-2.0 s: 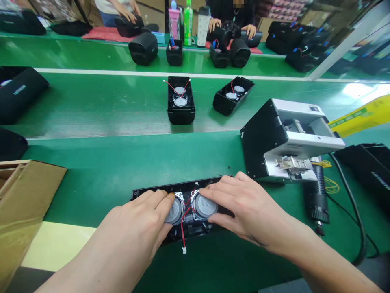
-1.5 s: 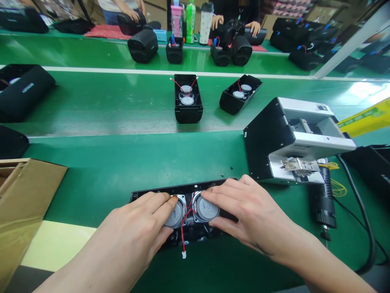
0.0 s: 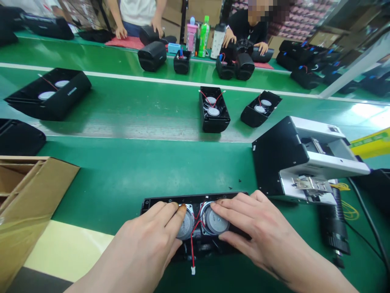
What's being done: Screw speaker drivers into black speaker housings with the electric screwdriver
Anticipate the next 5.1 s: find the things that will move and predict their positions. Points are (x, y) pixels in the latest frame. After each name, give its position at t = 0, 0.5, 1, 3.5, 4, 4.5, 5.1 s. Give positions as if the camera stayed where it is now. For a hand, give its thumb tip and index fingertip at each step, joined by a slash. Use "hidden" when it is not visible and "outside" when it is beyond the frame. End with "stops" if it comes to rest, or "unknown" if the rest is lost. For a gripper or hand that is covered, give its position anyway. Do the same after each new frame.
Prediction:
black speaker housing: (196, 225) (200, 230) (203, 233) hidden (205, 243) (210, 243) (212, 245)
round silver speaker driver: (183, 222) hidden hidden hidden (201, 237) stops
round silver speaker driver: (215, 218) (216, 220) (215, 219) (236, 240) stops
left hand: (173, 230)/(186, 213) (199, 200)/(202, 198) (205, 197)/(207, 199) unknown

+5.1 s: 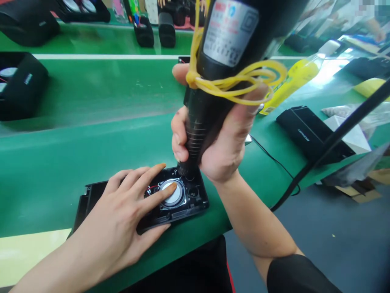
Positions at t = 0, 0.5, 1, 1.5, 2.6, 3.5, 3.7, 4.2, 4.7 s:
black electric screwdriver: (216, 77) (203, 80) (188, 95) hidden hidden hidden (110, 102) (101, 113) hidden
black speaker housing: (145, 203) (144, 204) (145, 206) (141, 206) (148, 203) (155, 201) stops
left hand: (163, 215)/(176, 189) (163, 214)/(176, 189) (162, 212)/(176, 189) (156, 216)/(172, 190) (163, 236)/(165, 200) (161, 226)/(166, 199) stops

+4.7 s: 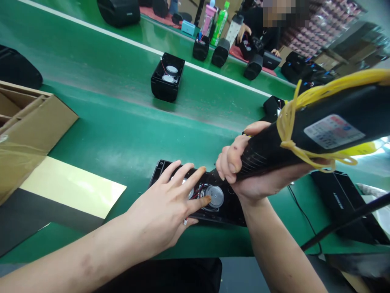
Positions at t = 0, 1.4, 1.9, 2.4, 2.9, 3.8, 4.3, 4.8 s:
black electric screwdriver: (299, 137) outside outside hidden (322, 116) (295, 119) (262, 123) hidden
left hand: (198, 219)/(209, 200) (191, 219)/(208, 196) (177, 191)/(190, 180) (180, 195)/(191, 181) (187, 198)/(191, 183) (186, 198)/(190, 182) stops
right hand: (356, 158)/(249, 132) outside unknown

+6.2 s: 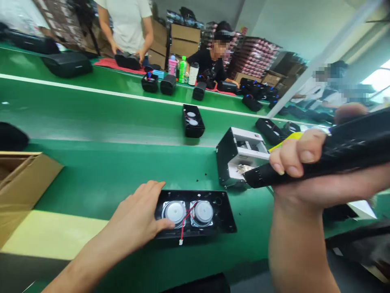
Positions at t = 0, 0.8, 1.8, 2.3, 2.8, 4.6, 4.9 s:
black electric screwdriver: (335, 151) (175, 140) (170, 151) (164, 154) (366, 134) hidden (295, 211)
left hand: (166, 218)/(163, 188) (174, 220)/(163, 200) (172, 220)/(165, 196) (169, 220)/(163, 199) (172, 206)/(174, 185) (187, 228)/(204, 211) (189, 229)/(204, 213)

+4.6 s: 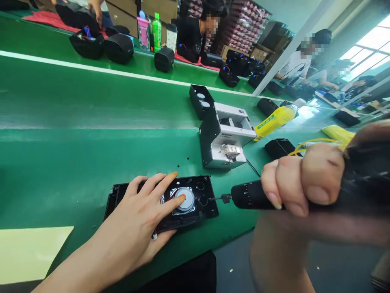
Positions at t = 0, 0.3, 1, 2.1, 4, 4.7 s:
black electric screwdriver: hidden (284, 197) (261, 199) outside hidden (225, 213)

